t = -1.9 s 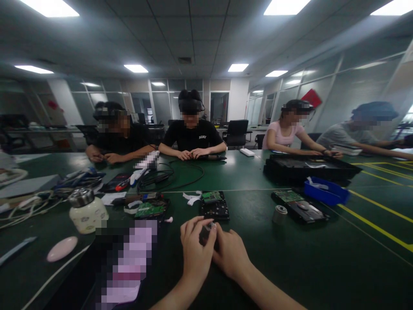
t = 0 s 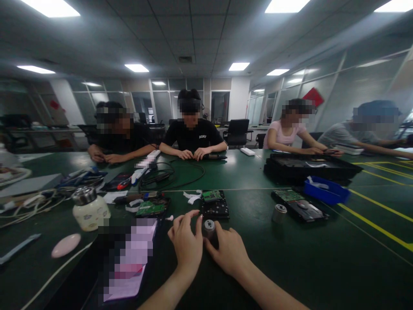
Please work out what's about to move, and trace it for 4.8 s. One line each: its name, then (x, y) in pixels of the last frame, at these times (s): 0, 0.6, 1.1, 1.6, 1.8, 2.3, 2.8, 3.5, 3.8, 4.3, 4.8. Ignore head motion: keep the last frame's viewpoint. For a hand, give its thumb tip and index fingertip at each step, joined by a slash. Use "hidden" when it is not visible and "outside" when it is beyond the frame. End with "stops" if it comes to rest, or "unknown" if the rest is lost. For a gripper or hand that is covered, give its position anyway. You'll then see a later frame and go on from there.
left hand: (199, 219)/(199, 214) (203, 221)/(205, 219) (209, 224)/(212, 221) (209, 224)/(211, 222) (209, 224)/(208, 219) (213, 226)/(209, 216) (210, 225)/(209, 217) (197, 218)/(195, 215) (195, 226)/(194, 215) (204, 218)/(203, 216) (207, 222)/(208, 221)

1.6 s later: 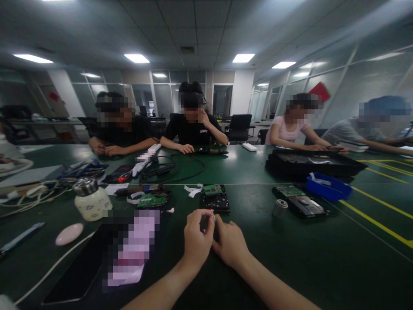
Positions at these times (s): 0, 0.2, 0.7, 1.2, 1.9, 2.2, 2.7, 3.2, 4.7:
left hand: (210, 217)/(212, 215) (210, 216)/(209, 212) (214, 219)/(210, 209) (211, 217)/(210, 210) (198, 211)/(196, 207) (195, 219)/(195, 208) (205, 211)/(204, 209) (208, 215)/(209, 214) (211, 216)/(209, 206)

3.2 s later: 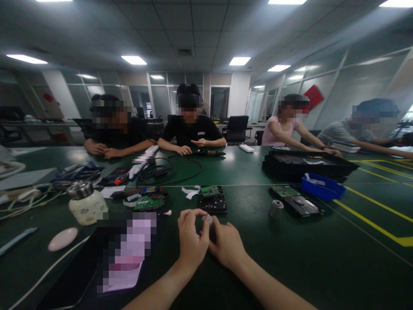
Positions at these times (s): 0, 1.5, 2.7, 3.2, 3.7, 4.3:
left hand: (205, 217)/(206, 215) (208, 217)/(206, 207) (200, 211)/(200, 210) (190, 228)/(192, 214) (188, 223)/(192, 213) (201, 218)/(209, 214)

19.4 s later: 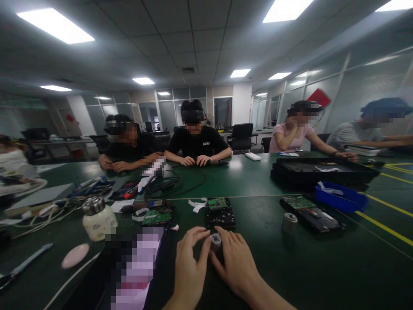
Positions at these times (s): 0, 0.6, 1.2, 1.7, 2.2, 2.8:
left hand: (207, 239)/(206, 231) (199, 230)/(200, 229) (201, 231)/(203, 228) (214, 235)/(218, 233) (215, 238)/(218, 232) (215, 238)/(216, 234)
right hand: (214, 250)/(213, 231) (212, 248)/(216, 243) (212, 248)/(215, 244) (215, 249)/(215, 244) (214, 252)/(212, 242) (214, 253)/(212, 245)

